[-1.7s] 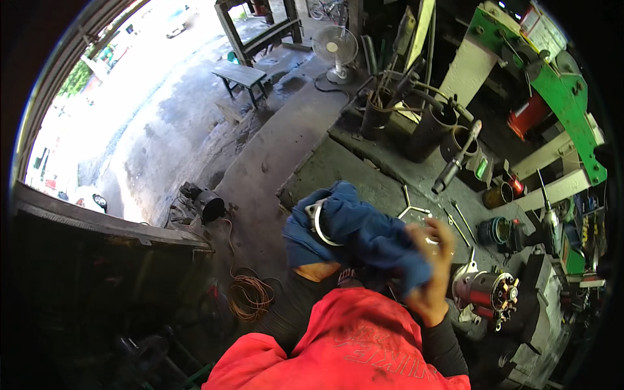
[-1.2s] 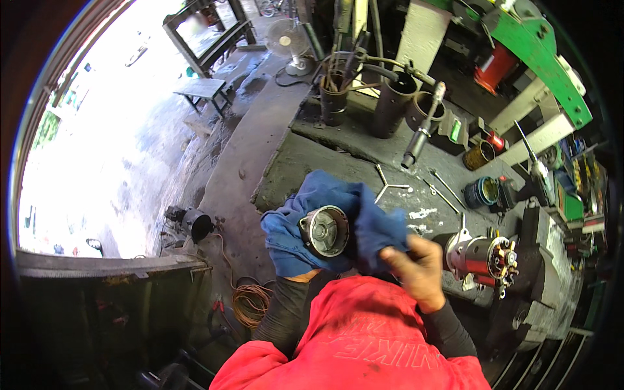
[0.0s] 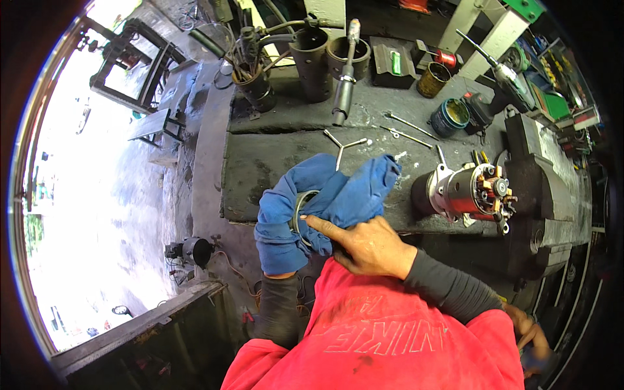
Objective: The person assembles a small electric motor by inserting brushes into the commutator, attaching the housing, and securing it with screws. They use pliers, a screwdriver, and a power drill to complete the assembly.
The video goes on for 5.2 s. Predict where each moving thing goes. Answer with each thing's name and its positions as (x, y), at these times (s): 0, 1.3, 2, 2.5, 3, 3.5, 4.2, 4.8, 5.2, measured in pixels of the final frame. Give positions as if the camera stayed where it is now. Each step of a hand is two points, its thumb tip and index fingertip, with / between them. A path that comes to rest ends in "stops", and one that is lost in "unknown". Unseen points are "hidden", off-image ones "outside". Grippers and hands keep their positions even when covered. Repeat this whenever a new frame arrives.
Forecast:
blue cloth rag: (317, 200) (319, 204) (314, 215) (314, 212) (321, 189) (305, 178) (374, 158) stops
silver motor end cap: (305, 213) (317, 216) (322, 221) (318, 219) (311, 207) (405, 223) (483, 238) (479, 185) (485, 192)
left hand: (320, 206)/(312, 173) (322, 200)/(317, 171) (334, 212)/(335, 184) (339, 211)/(336, 189) (310, 199)/(304, 185) (308, 195)/(302, 185) (460, 293)/(482, 195) (488, 217)/(474, 150) (489, 214)/(486, 156)
right hand: (344, 249)/(310, 218) (339, 242)/(317, 216) (329, 240)/(332, 226) (330, 243)/(335, 247) (324, 247)/(327, 226) (424, 259)/(410, 242) (506, 257)/(483, 245) (541, 203)/(530, 195) (516, 213)/(506, 207)

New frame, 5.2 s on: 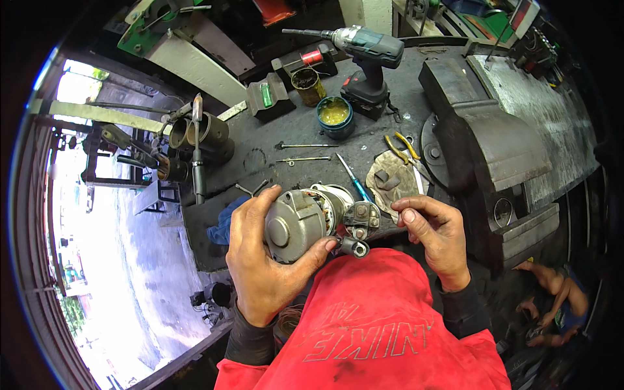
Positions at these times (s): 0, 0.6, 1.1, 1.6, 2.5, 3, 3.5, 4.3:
silver motor end cap: (293, 226) (300, 225) (295, 233) (297, 231) (306, 231) (309, 228) (313, 232) (193, 215)
left hand: (326, 241)/(277, 190) (307, 258)/(277, 192) (307, 265)/(273, 199) (307, 265)/(279, 196) (319, 264)/(287, 198) (304, 267)/(305, 194) (315, 264)/(315, 194) (216, 262)/(173, 170)
right hand: (403, 214)/(393, 207) (396, 207)/(388, 203) (394, 202)/(388, 198) (384, 201)/(377, 197) (384, 197)/(378, 195) (381, 194)/(377, 193) (388, 194)/(384, 190) (393, 195)/(388, 188)

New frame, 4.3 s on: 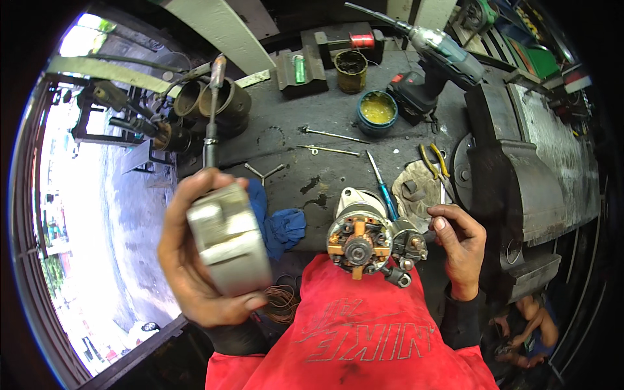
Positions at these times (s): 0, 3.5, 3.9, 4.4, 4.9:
silver motor end cap: (229, 241) (290, 224) (340, 248) (356, 250) (359, 256)
starter motor body: (365, 237) (365, 237) (365, 237) (389, 230) (378, 222)
left hand: (267, 308)/(192, 164) (254, 255)/(284, 180) (341, 282)/(342, 211) (349, 281)/(372, 221) (357, 286)/(367, 216)

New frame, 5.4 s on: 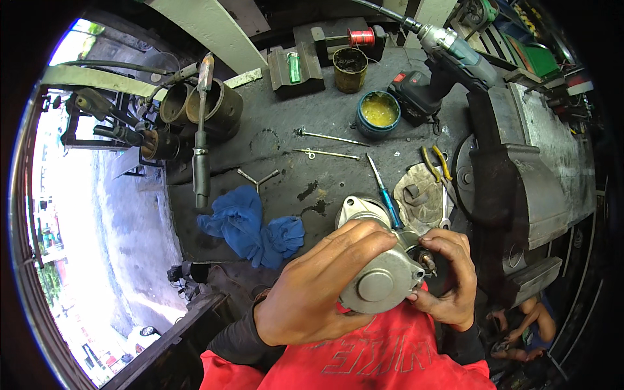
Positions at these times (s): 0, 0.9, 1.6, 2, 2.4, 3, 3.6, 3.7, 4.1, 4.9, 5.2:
silver motor end cap: (379, 279) (387, 272) (386, 267) (387, 261) (387, 259) (387, 249) (346, 280) (370, 264) (374, 257) (373, 257) (366, 255)
starter motor body: (375, 226) (345, 241) (346, 237) (352, 239) (354, 236) (360, 240) (371, 234) (375, 233) (385, 226) (363, 227) (360, 227)
left hand: (369, 306)/(391, 236) (370, 290)/(374, 225) (370, 284)/(373, 219) (371, 279)/(372, 215) (348, 278)/(330, 206) (369, 294)/(368, 210) (377, 293)/(374, 211) (380, 288)/(375, 210) (384, 273)/(377, 210) (339, 248)/(335, 222) (303, 210)/(298, 197)
right hand: (402, 297)/(426, 242) (371, 303)/(389, 233) (374, 292)/(386, 225) (372, 289)/(384, 222) (373, 289)/(383, 222) (393, 365)/(503, 162) (309, 218)/(305, 170) (348, 237)/(350, 197) (354, 265)/(344, 220) (356, 277)/(350, 225) (345, 284)/(336, 224)

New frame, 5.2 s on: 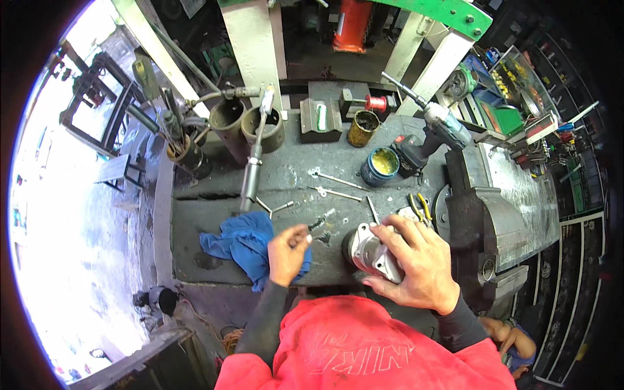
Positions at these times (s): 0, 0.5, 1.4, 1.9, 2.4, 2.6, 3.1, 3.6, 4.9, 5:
silver motor end cap: (390, 255) (405, 258) stops
starter motor body: (369, 249) (386, 252) stops
long through bolt: (336, 193) (335, 195) (358, 275) (374, 281) (368, 272) (349, 264) (358, 251) (343, 255) (347, 263) (347, 263)
long through bolt: (342, 181) (342, 181) (327, 177) (331, 165) (475, 218) (473, 230) (446, 244) (428, 249) stops
left hand: (311, 239)/(307, 227) (340, 198)/(341, 194) (359, 277)/(333, 268) (383, 285)/(363, 274) (373, 269)/(368, 259) (355, 272)/(352, 249) (347, 259)/(348, 246) (342, 255)/(344, 245) (345, 258)/(348, 251) (345, 257)/(349, 248)
right hand: (372, 282)/(376, 227) (442, 258)/(449, 233) (341, 187)/(338, 178) (339, 178)/(342, 169) (466, 231)/(471, 211) (461, 244)/(468, 234) (438, 256)/(438, 248) (437, 255)/(433, 243) (436, 263)/(438, 253) (433, 262)/(438, 248)

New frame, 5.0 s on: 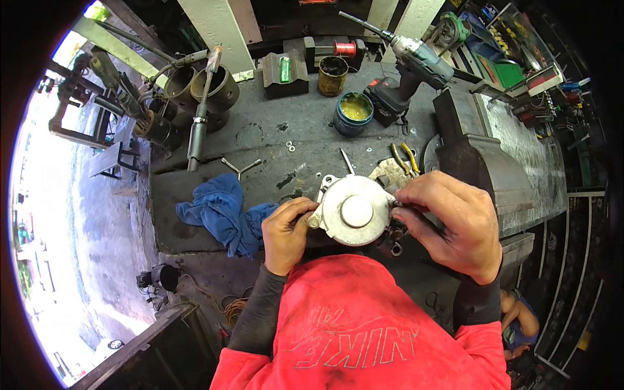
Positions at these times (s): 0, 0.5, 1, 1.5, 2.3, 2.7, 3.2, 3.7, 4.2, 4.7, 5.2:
silver motor end cap: (355, 211) (366, 204) (371, 199) (351, 191) (351, 192) (352, 195) (356, 210) stops
starter motor body: (336, 197) (336, 201) (345, 199) (340, 207) (342, 205) (339, 208) (332, 215) stops
long through bolt: (314, 218) (341, 208) (352, 229) (349, 230) (347, 230) (352, 233) (355, 242) (352, 242) (354, 243) (350, 241) (360, 241)
long through bolt: (395, 202) (420, 194) (396, 161) (352, 148) (357, 145) (356, 146) (363, 151) (365, 152) (366, 152) (380, 150) (408, 167)
left hand: (310, 212)/(313, 201) (335, 228)/(347, 172) (351, 223)/(337, 180) (317, 239)/(307, 163) (339, 233)/(357, 168) (339, 237)/(353, 159) (326, 225)/(339, 142) (367, 165)/(378, 147) (368, 164)/(377, 147) (384, 164)/(385, 145) (410, 173)/(408, 148)
right hand: (400, 215)/(404, 197) (409, 255)/(431, 185) (406, 194)/(406, 174) (414, 200)/(421, 173) (358, 240)/(373, 161) (361, 245)/(373, 160) (363, 252)/(373, 201) (343, 261)/(356, 234) (348, 255)/(353, 220) (354, 252)/(369, 224) (382, 266)/(405, 224)

